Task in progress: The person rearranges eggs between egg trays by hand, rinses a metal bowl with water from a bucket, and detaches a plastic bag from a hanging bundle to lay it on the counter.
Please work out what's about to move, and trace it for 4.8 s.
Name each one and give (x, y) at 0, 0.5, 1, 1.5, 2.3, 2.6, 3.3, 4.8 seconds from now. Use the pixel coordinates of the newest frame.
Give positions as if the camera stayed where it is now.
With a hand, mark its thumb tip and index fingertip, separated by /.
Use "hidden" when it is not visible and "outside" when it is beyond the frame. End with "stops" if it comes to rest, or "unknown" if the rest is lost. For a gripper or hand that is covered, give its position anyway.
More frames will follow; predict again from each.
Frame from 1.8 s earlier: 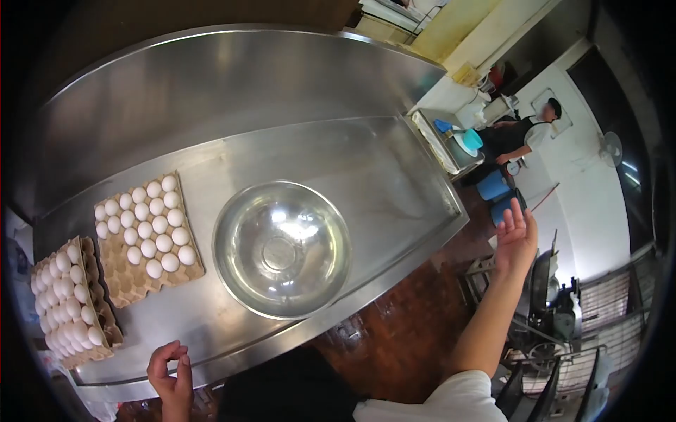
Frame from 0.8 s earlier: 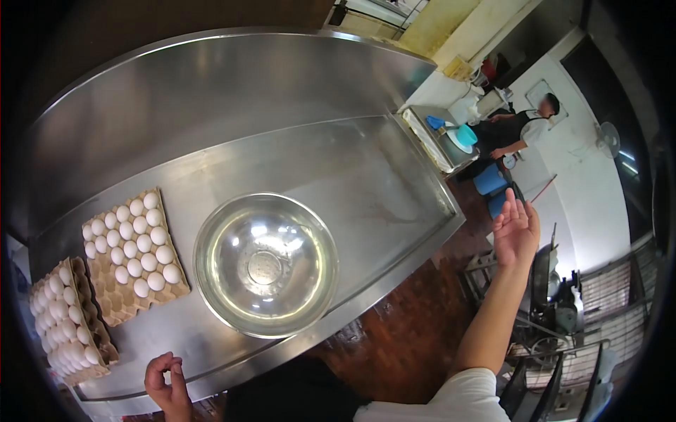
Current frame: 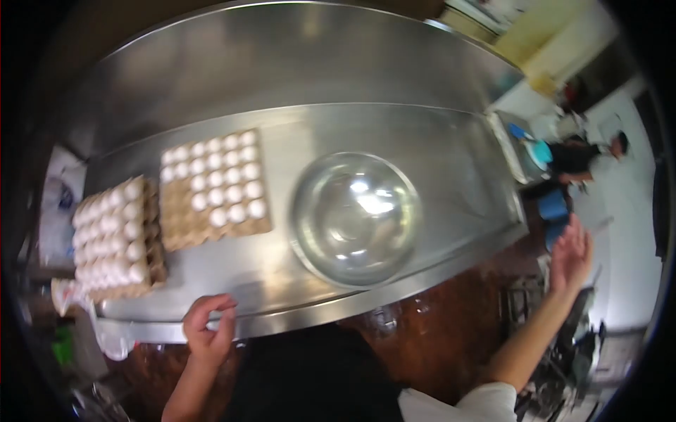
large stainless steel bowl: (355, 219) (355, 219) (355, 219) (353, 220) (444, 236) (489, 349) (440, 404) outside
left hand: (229, 311)/(225, 301) (241, 340)/(233, 314) (242, 358)/(232, 331) (253, 361)/(243, 334) (272, 361)/(271, 332) (227, 362)/(237, 341) (218, 385)/(230, 366) (247, 408)/(258, 393)
right hand: (585, 235)/(577, 217) (491, 241)/(490, 229) (406, 262)/(422, 242) (395, 259)/(398, 252) (452, 295)/(448, 292) (466, 389)/(471, 382) outside outside

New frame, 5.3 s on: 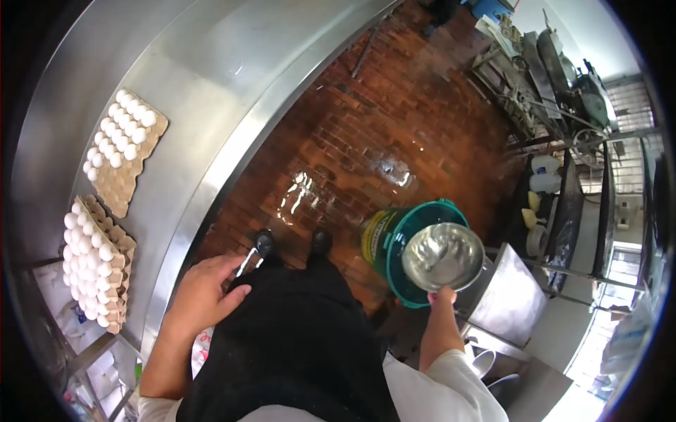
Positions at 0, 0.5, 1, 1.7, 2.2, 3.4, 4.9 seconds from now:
large stainless steel bowl: (444, 257) (422, 228) (340, 192) (340, 181) (366, 215) (377, 190) (374, 158)
left hand: (247, 291)/(243, 260) (338, 284)/(334, 238) (325, 200)/(313, 166) (292, 198)/(286, 164) (314, 228)/(315, 227) (334, 216)/(336, 216) (377, 185)/(376, 186)
right hand: (439, 287)/(439, 285) (419, 275)/(417, 275) (371, 240)/(368, 235) (381, 217)/(377, 209) (403, 247)/(399, 241) (431, 215)/(437, 198) (387, 207)/(379, 208)

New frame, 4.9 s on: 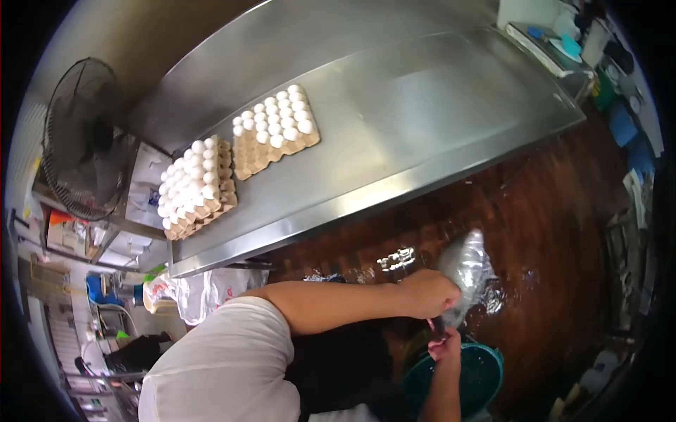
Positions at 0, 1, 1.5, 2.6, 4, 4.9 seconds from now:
large stainless steel bowl: (462, 280) (559, 210) (530, 133) (516, 85) (363, 126) (363, 134)
left hand: (441, 307)/(439, 306) (329, 258)/(346, 234) (350, 208)/(358, 189) (327, 198)/(326, 180) (353, 204)/(368, 178) (341, 229)/(358, 204)
right hand: (445, 326)/(439, 322) (484, 255)/(458, 243) (488, 188)/(460, 182) (476, 132)/(452, 125) (402, 160)/(403, 160) (402, 158)/(403, 162)

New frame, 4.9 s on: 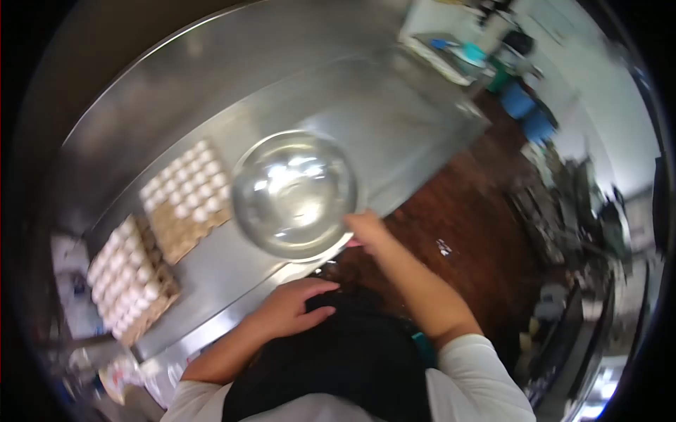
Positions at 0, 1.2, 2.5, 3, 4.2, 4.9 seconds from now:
left hand: (331, 314)/(335, 287) (524, 314)/(525, 317) unknown
right hand: (340, 216)/(338, 215) (508, 388)/(503, 388) unknown

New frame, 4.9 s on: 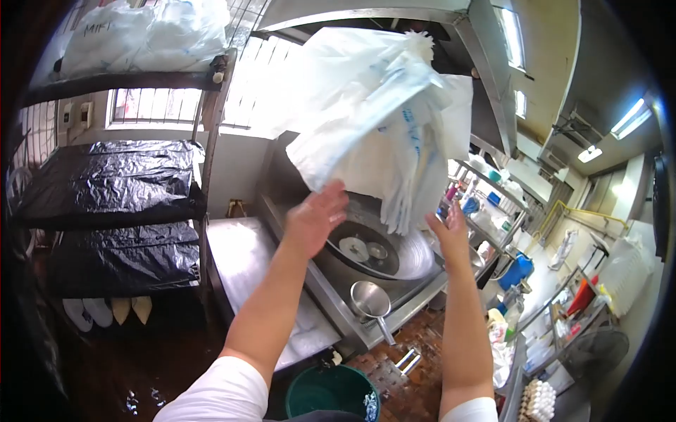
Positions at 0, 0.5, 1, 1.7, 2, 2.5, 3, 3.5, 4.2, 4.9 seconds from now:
translucent plastic bag: hidden (382, 139) (377, 146) (365, 318) (418, 367) outside hidden hidden hidden hidden
bundle of white plastic bags: (382, 121) (368, 116) (367, 126) (386, 171) (386, 171) hidden hidden hidden hidden hidden
left hand: (322, 203)/(336, 181) (347, 189)/(346, 181) (349, 185)/(349, 173) (363, 249)/(394, 279) (418, 332)/(434, 352) outside outside outside unknown
right hand: (432, 214)/(453, 202) (404, 197)/(404, 187) (422, 156)/(416, 158) (395, 364)/(410, 362) (438, 375)/(460, 352) outside unknown

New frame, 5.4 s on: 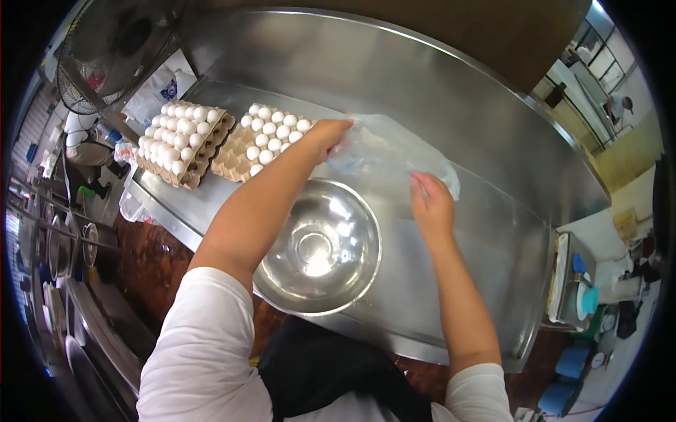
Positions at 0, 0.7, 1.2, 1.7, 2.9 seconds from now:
translucent plastic bag: (393, 156) (378, 139) (368, 144) (361, 150) (343, 161)
left hand: (351, 121)/(352, 132) (329, 133)/(333, 119) (330, 167)/(331, 163) (341, 165)/(339, 161) (223, 277)/(226, 265)
right hand: (413, 184)/(415, 175) (354, 182)/(359, 176) (353, 187)/(357, 186) (363, 181)/(367, 159) (384, 271)/(402, 256)

